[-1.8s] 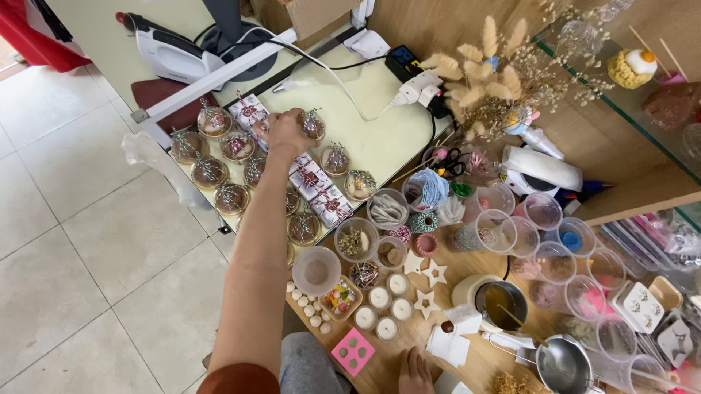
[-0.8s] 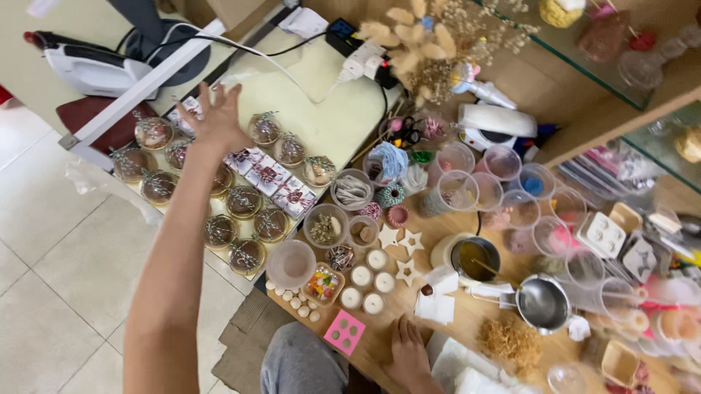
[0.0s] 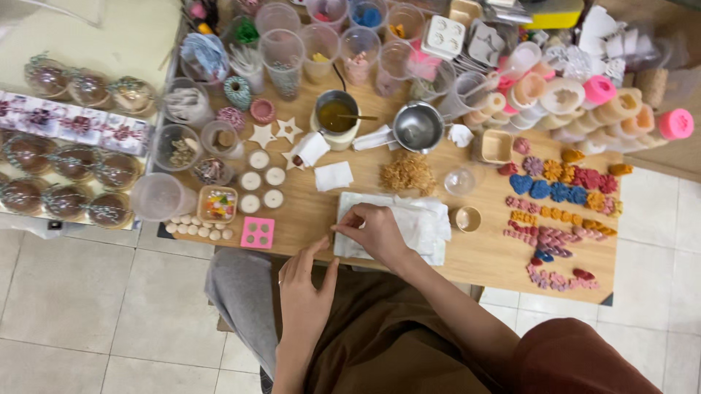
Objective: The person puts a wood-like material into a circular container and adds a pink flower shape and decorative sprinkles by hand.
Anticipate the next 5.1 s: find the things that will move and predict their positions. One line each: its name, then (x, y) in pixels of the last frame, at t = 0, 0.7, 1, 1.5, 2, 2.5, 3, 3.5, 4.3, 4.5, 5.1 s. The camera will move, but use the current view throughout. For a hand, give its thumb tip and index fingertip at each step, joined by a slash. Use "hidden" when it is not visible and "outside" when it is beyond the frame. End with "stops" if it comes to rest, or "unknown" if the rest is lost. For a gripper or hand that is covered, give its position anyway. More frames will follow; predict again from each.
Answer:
folded white tissue: (333, 175) (333, 175) (333, 175) (334, 173) (336, 178) (391, 96) (359, 119) (366, 107) (340, 89) (344, 84) (366, 105)
thin wooden stirring spoon: (355, 117) (355, 117) (355, 117) (355, 117) (355, 117) (355, 117) (355, 117) (352, 106) (339, 71) (338, 70) (357, 105)
left hand: (333, 261)/(322, 241) (343, 209)/(336, 200) (321, 187)/(311, 174) (320, 237)/(313, 229) (322, 235)/(314, 225) (345, 220)/(337, 213) (325, 231)/(319, 221) (329, 230)/(322, 221) (315, 158)/(304, 140) (313, 154)/(304, 144) (316, 151)/(309, 148)
right hand: (338, 228)/(347, 224) (437, 216)/(433, 202) (410, 169)/(407, 161) (354, 173)/(349, 171) (347, 179)/(346, 168) (412, 102)/(395, 84) (370, 123)/(367, 111) (371, 104)/(369, 91) (345, 86)/(343, 76) (350, 84)/(345, 77) (366, 101)/(365, 93)

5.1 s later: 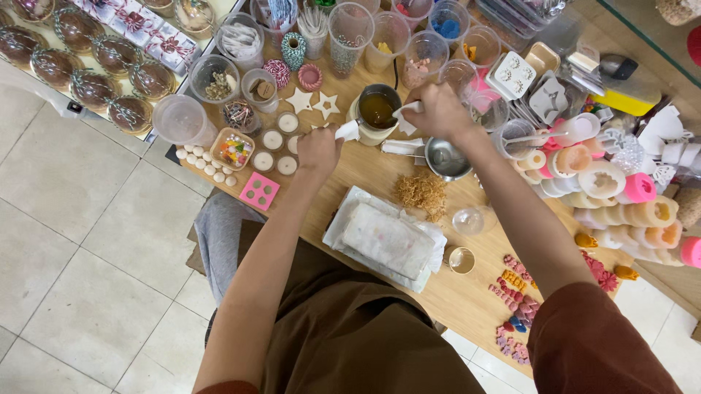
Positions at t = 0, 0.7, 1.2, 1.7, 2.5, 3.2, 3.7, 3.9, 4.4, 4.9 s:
folded white tissue: (406, 115) (390, 103) (397, 90) (396, 94) (401, 98) (415, 101) (421, 80) (420, 82) (424, 63) (425, 73)
thin wooden stirring spoon: (399, 112) (398, 74) (400, 69) (402, 70) (408, 69) (417, 68) (420, 63) (420, 61) (420, 57) (421, 63)
left hand: (341, 140)/(336, 134) (342, 142)/(337, 135) (341, 141)/(336, 134) (339, 141)/(335, 132) (340, 140)/(337, 131) (341, 140)/(338, 128) (343, 139)/(339, 127) (343, 136)/(339, 124) stops
right hand: (407, 112)/(409, 104) (386, 100)/(386, 92) (393, 88)/(392, 79) (393, 91)/(392, 83) (390, 95)/(389, 87) (394, 107)/(389, 99) (396, 91)/(392, 83) (395, 98)/(390, 89) (396, 89)/(390, 82) (397, 99)/(390, 93)

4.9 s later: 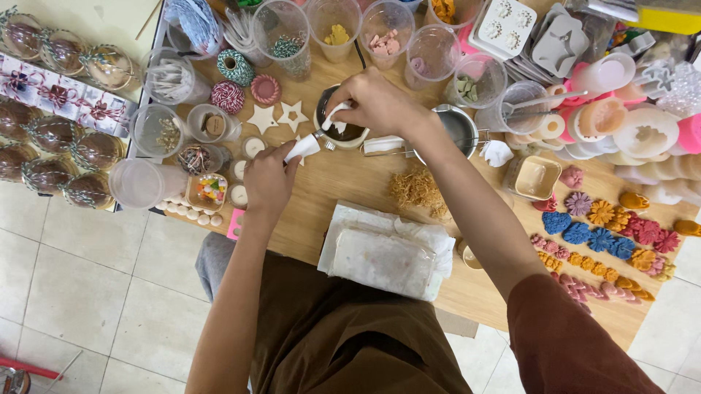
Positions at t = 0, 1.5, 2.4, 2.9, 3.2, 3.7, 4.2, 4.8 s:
folded white tissue: (335, 117) (341, 134) (386, 155) (386, 193) (355, 183) (361, 204) stops
thin wooden stirring spoon: (360, 61) (332, 127) (365, 159) stops
metal wax pot with paper-wrapped handle: (342, 116) (334, 120) (341, 145) stops
stack of round tan basket cups: (470, 256) (470, 256) (470, 256) (470, 256) (470, 256) (470, 256) (470, 255) (462, 348)
left hand: (297, 158)/(291, 143) (305, 170)/(298, 155) (302, 220)/(265, 188) (287, 303)/(259, 278) (295, 312)/(267, 286) (339, 327)/(324, 302) (393, 342)/(391, 315) outside/(465, 345)
right hand: (337, 117)/(328, 111) (358, 117)/(361, 106) (399, 150)/(414, 131) (400, 187)/(398, 190) (363, 186)/(369, 184) (491, 232)/(500, 214) (455, 264)/(486, 246) (470, 378)/(486, 324)

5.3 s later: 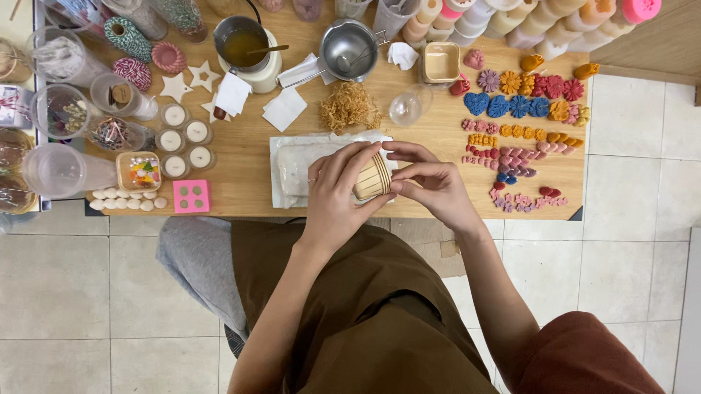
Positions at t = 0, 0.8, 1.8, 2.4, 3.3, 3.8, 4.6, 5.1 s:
stack of round tan basket cups: (371, 177) (271, 185) (428, 135) stops
white foam piece: hidden hidden hidden hidden hidden outside (400, 106) (360, 178)
left hand: (394, 197)/(377, 146) (302, 190)/(249, 158) (437, 175)/(452, 118) (450, 158)/(460, 101) (423, 137)/(423, 93) (411, 136)/(412, 96) (376, 139)/(360, 125) (333, 220)/(314, 193)
right hand: (394, 191)/(392, 182) (331, 191)/(332, 178) (418, 148)/(437, 117) (451, 135)/(476, 102) outside outside (421, 114)/(427, 90) (362, 199)/(369, 179)

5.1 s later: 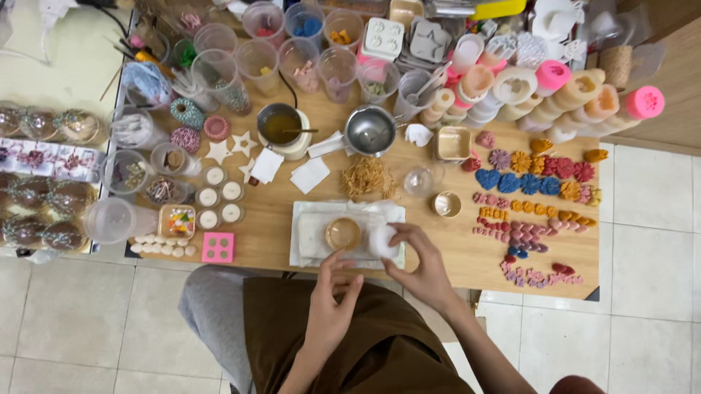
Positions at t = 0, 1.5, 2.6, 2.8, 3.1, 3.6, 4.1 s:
single round tan basket cup: (343, 234) (332, 220) (337, 225) stops
white foam piece: (383, 242) (333, 219) (337, 224) stops
small clump of golden wood wool: hidden hidden hidden hidden (387, 164) (408, 146) (353, 197)
left hand: (357, 279)/(341, 253) (331, 252)/(328, 229) (333, 202)/(319, 171) (375, 183)/(365, 140) (379, 181)/(375, 157) (361, 156)/(362, 146) (340, 170)/(362, 156)
right hand: (385, 261)/(391, 244) (342, 259)/(333, 235) (379, 165)/(381, 151) (381, 169)/(368, 153) (379, 169)/(374, 157) (408, 149)/(403, 138) (345, 210)/(348, 172)

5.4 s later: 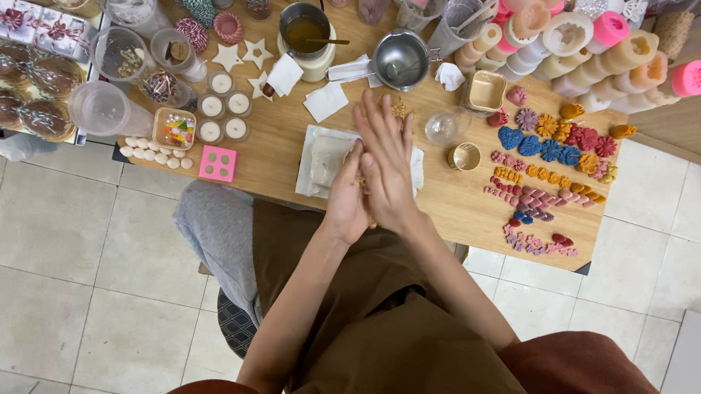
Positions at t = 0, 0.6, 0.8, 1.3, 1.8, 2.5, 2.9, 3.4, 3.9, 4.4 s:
small clump of golden wood wool: (365, 182) (374, 151) hidden hidden hidden hidden (355, 151) (389, 143) (369, 153) (376, 156)
left hand: (354, 142)/(385, 126) (365, 134)/(376, 113) (377, 137)/(393, 119) (367, 132)/(397, 112) (377, 151)/(401, 134) (376, 147)/(399, 121) (344, 119)/(366, 87) (345, 142)/(346, 127) (368, 159)/(364, 142) (361, 155)/(348, 149)
right hand: (365, 149)/(355, 104) (416, 131)/(373, 96) (374, 157)/(353, 119) (362, 163)/(349, 117) (379, 142)/(351, 116) (367, 174)/(350, 124) (375, 168)/(383, 131) (395, 152)/(401, 139) (378, 163)/(385, 145) (389, 156)/(393, 131)

